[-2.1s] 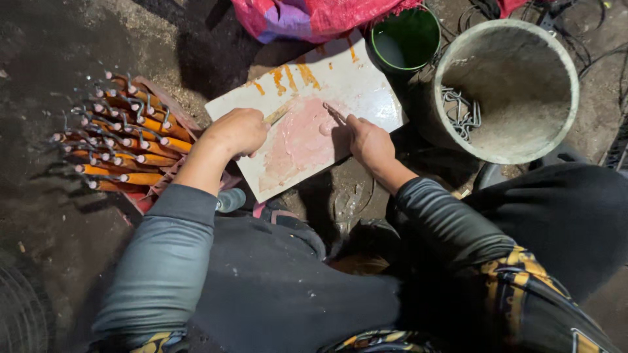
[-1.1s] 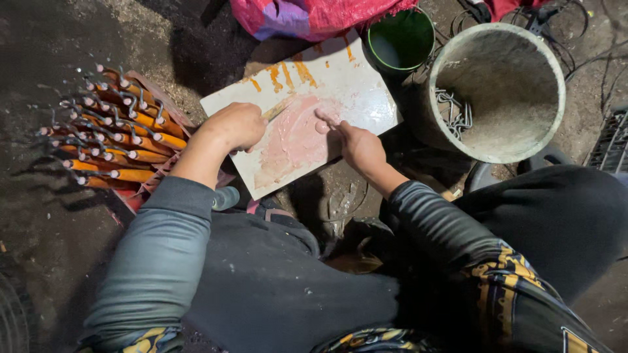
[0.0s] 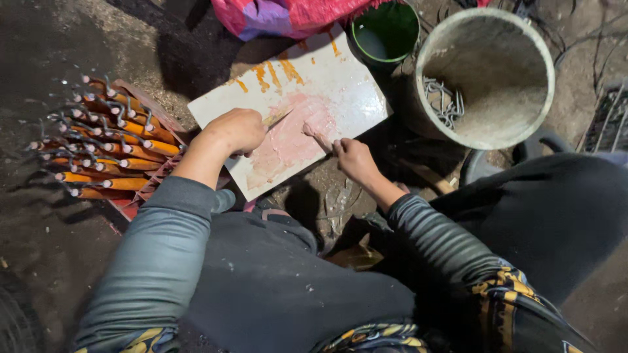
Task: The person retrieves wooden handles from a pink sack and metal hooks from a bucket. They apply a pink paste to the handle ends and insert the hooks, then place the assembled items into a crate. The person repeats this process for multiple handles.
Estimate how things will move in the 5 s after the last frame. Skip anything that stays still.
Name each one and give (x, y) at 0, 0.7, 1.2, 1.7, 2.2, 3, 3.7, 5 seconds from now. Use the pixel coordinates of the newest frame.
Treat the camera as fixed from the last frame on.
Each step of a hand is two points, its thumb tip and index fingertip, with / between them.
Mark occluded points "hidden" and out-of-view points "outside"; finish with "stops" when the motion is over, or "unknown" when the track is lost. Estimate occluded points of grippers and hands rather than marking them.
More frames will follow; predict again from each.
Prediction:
white tile with pink paste: (290, 110) (290, 110) (288, 104) (285, 124) (299, 127) (297, 132) stops
flat wooden stick: (269, 123) (273, 135) (264, 144) stops
paste-tipped wooden mixing stick: (328, 147) (332, 145) (322, 183) (322, 183) (322, 183) (327, 174) (327, 173) (340, 176)
left hand: (261, 130)/(251, 144) (263, 138)/(250, 137) (215, 121)/(209, 132) (207, 114)/(206, 126) (223, 103)/(220, 113) (240, 104)/(216, 92) (258, 104)/(238, 82) (271, 105)/(254, 85)
right hand: (334, 141)/(338, 152) (338, 147)/(343, 145) (367, 83)/(375, 83) (367, 137)/(372, 141) (385, 135)/(386, 140) (334, 174)/(336, 171) (330, 179)/(336, 178) (341, 185)/(344, 183)

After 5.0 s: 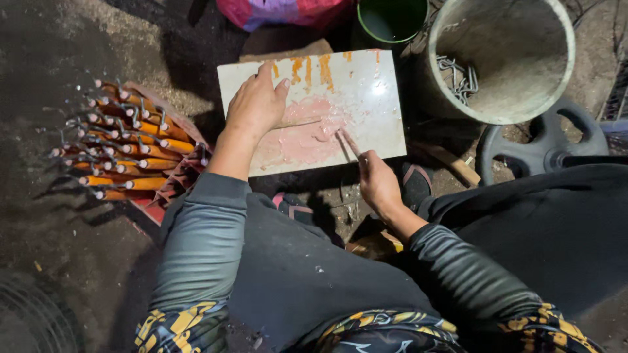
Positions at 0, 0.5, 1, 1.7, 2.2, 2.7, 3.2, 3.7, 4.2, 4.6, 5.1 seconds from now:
paste-tipped wooden mixing stick: (358, 155) (342, 157) (335, 159) (331, 163) (340, 156) (324, 173) (347, 143) (347, 146) (385, 124) (423, 103) (423, 103)
left hand: (286, 84)/(268, 66) (281, 90)/(263, 74) (283, 91)/(266, 79) (284, 88)/(267, 76) (287, 89)/(270, 77) (291, 89)/(273, 71) (293, 89)/(276, 71) (294, 88)/(277, 72) (289, 67)/(274, 54) outside outside
right hand: (360, 164)/(363, 162) (353, 167)/(345, 156) (345, 170)/(339, 161) (342, 176)/(337, 169) (346, 167)/(348, 166) (331, 175)/(332, 169) (357, 156)/(352, 142) (363, 159)/(351, 140) (365, 112)/(366, 104) (394, 115)/(399, 111) (400, 102)/(402, 94)

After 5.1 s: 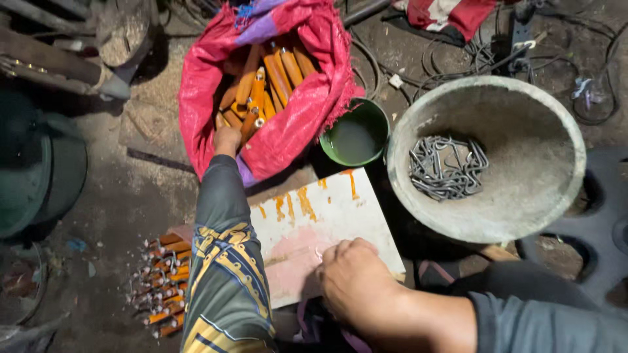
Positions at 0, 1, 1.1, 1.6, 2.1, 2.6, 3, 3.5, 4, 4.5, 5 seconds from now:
yellow-orange wooden handle: hidden hidden hidden (218, 99) (186, 129) (210, 124) hidden hidden hidden hidden hidden
left hand: (237, 104)/(218, 103) (241, 105)/(233, 98) (238, 109)/(228, 98) (213, 115)/(209, 118) (179, 158)/(199, 158) (214, 138)/(220, 149) (244, 94)/(238, 82) (247, 133)/(243, 119) (231, 122)/(217, 124) (225, 110)/(214, 118) (208, 75)/(215, 82)
right hand: (336, 288)/(344, 269) (329, 278)/(335, 250) (333, 280)/(336, 252) (352, 270)/(359, 251) (353, 284)/(359, 274) (338, 316)/(346, 312) (346, 301)/(345, 287) (349, 294)/(353, 281) (356, 288)/(350, 266) (356, 287)/(361, 274) (359, 287)/(354, 265)

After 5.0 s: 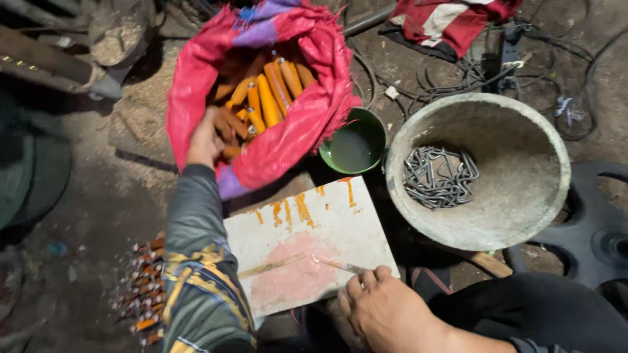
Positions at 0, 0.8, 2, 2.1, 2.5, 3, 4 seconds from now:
reddish-orange wooden handle with metal ferrule: (224, 127) (236, 100) (243, 159) (238, 200) (307, 351) outside (347, 323)
left hand: (216, 108)/(221, 114) (239, 121)/(209, 102) (222, 161)/(249, 157) (211, 189)/(254, 190) (280, 341)/(318, 329) outside/(348, 327) (347, 341)/(336, 320)
right hand: (361, 318)/(356, 295) (352, 293)/(353, 282) outside outside outside outside (469, 173)/(471, 169)

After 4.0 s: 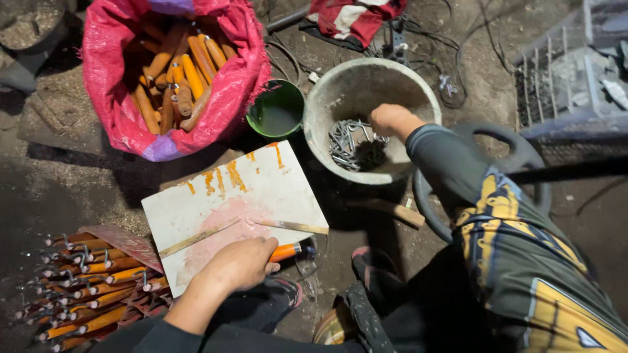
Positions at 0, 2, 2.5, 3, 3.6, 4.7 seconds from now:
reddish-orange wooden handle with metal ferrule: (278, 255) (219, 219) (221, 217) (223, 215) (215, 216) (200, 213)
left hand: (278, 270)/(267, 255) (236, 210)/(221, 201) (243, 208)/(235, 187) (243, 209)/(233, 195) (232, 212)/(219, 203) (213, 222)/(196, 208)

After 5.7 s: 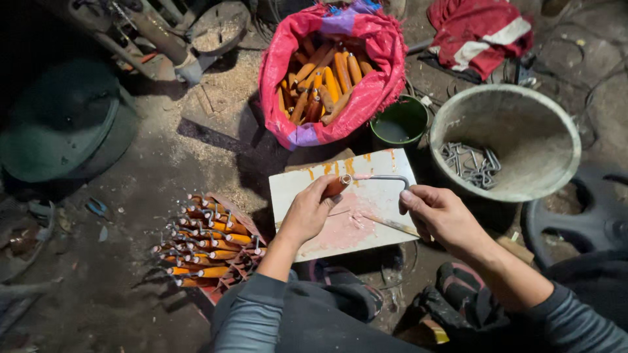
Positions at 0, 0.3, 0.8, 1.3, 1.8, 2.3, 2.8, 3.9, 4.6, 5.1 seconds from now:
reddish-orange wooden handle with metal ferrule: (334, 187) (336, 192) (342, 224) (350, 230) (352, 240) (349, 248) (306, 224) (302, 193) (322, 198) (322, 200)
bent metal hook: (391, 177) (390, 182) (384, 215) (389, 225) (384, 239) (381, 246) (389, 211) (357, 220) (362, 188) (360, 189)
left hand: (336, 198)/(333, 177) (335, 205)/(338, 181) (346, 232)/(351, 215) (358, 245)/(364, 226) (355, 248)/(364, 240) (351, 237)/(357, 237) (320, 233)/(321, 224) (312, 200)/(302, 190) (336, 205)/(324, 192) (337, 207)/(326, 194)
right hand: (404, 195)/(403, 216) (402, 199)/(403, 216) (398, 229)/(407, 226) (397, 242)/(400, 236) (391, 252)/(396, 246) (395, 254)/(391, 244) (397, 231)/(404, 234) (370, 228)/(377, 242) (375, 198)/(384, 215) (374, 202)/(380, 219)

